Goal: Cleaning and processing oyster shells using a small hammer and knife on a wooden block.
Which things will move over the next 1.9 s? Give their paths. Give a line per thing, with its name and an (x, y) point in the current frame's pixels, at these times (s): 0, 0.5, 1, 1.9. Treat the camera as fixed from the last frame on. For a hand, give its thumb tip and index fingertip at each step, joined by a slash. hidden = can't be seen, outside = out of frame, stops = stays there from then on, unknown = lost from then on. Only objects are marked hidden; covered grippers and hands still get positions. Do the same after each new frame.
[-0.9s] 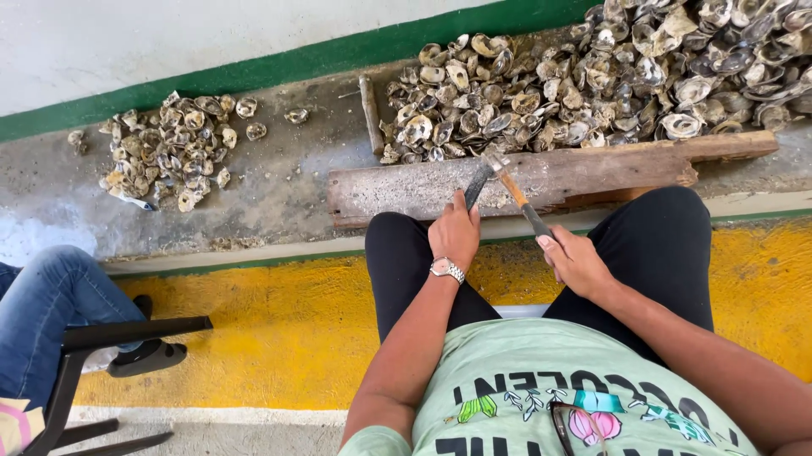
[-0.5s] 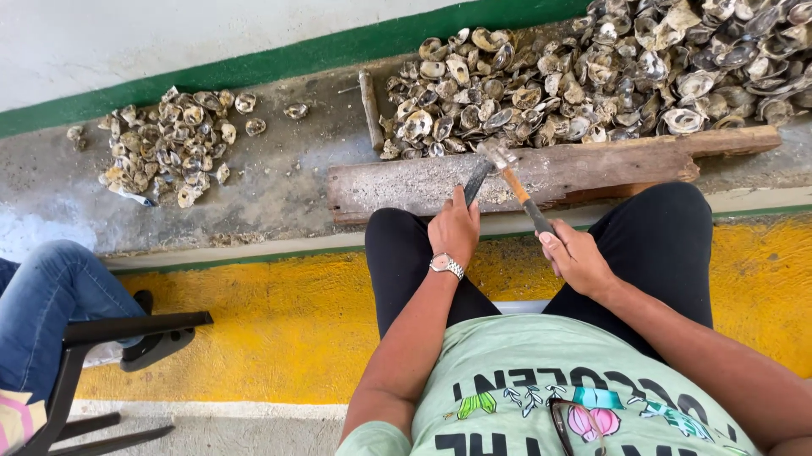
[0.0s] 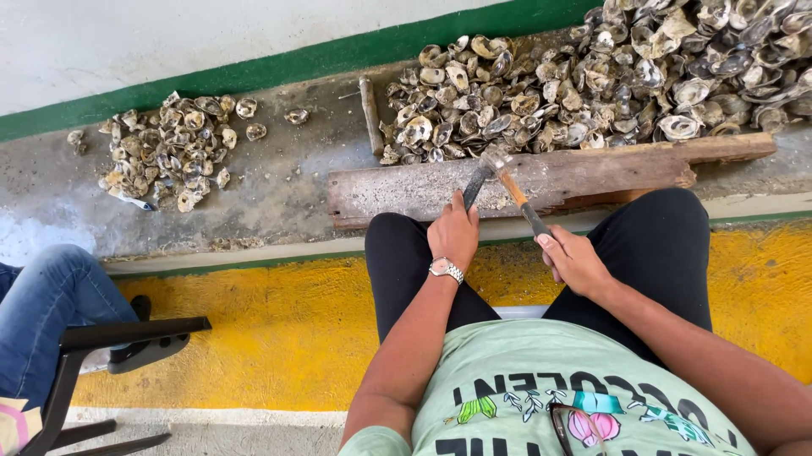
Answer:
small hammer with orange and black handle: (521, 203) (524, 202) (553, 129) (559, 139)
dark gray knife-like tool: (473, 187) (471, 188) (477, 188) (500, 194)
left hand: (473, 208)/(456, 190) (472, 208)/(454, 193) (475, 209)/(460, 193) (490, 216)/(481, 197)
right hand: (542, 236)/(539, 244) (542, 239)/(538, 239) (565, 158)/(580, 159) (531, 178)/(531, 166)

